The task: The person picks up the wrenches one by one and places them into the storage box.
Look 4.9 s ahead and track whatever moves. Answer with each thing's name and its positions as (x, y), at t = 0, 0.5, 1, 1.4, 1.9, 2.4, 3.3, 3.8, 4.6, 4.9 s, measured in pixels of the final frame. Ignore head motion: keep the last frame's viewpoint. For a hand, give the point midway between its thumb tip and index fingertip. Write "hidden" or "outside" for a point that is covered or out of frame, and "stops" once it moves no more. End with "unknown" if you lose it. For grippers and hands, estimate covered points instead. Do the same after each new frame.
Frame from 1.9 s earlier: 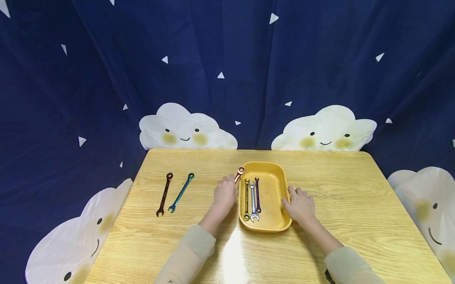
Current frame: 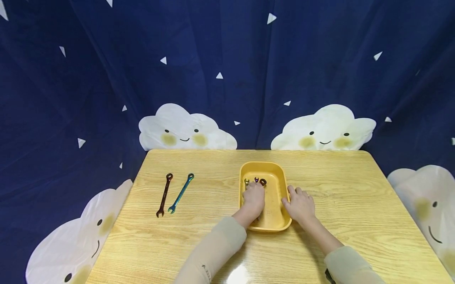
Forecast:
left hand: (259, 189) (262, 195) (265, 192) (266, 193) (266, 193) (266, 194) (268, 194) (268, 188) (257, 180) (247, 176)

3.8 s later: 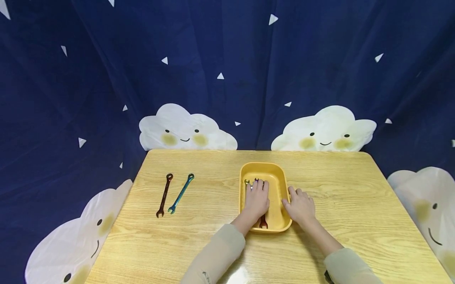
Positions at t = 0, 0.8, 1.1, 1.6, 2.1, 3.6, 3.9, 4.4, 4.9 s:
left hand: (268, 189) (257, 181) (247, 176) (227, 175) (208, 177) (187, 187) stops

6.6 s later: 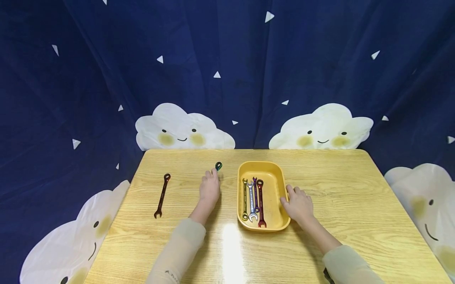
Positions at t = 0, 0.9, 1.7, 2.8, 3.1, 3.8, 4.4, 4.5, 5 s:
teal combination wrench: (211, 185) (232, 186) (248, 191) (260, 200) (262, 201) (265, 201) stops
left hand: (218, 177) (238, 177) (253, 181) (263, 186) (265, 188) (267, 189) stops

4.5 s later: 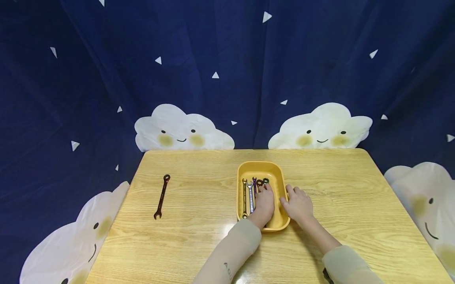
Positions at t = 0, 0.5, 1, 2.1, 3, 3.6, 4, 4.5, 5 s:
left hand: (268, 189) (267, 189) (268, 190) (256, 179) (218, 174) (198, 177) (181, 181) (167, 188) (164, 191)

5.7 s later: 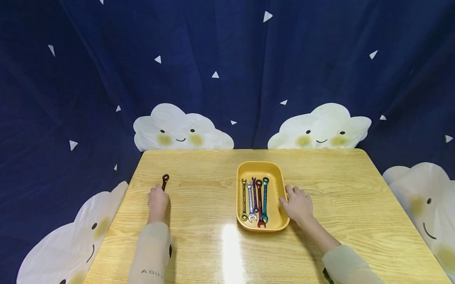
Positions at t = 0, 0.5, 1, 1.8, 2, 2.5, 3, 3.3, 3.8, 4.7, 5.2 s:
dark brown combination wrench: (161, 196) (161, 197) (161, 197) (161, 199) (161, 200) (164, 201) (171, 200) (175, 200) (186, 193) (205, 188) (217, 187)
left hand: (164, 191) (164, 191) (164, 191) (164, 193) (163, 193) (166, 194) (175, 193) (178, 191) (189, 184) (210, 183) (222, 182)

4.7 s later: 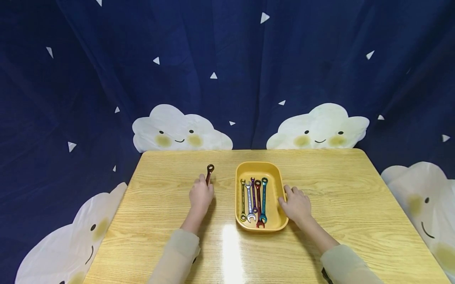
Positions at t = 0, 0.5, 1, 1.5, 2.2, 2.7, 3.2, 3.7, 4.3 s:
dark brown combination wrench: (204, 189) (216, 188) (231, 188) (243, 191) (253, 195) (258, 200) (263, 203) (266, 205) (270, 205)
left hand: (208, 183) (221, 183) (236, 181) (248, 183) (257, 186) (263, 189) (266, 191) (269, 194) (271, 194)

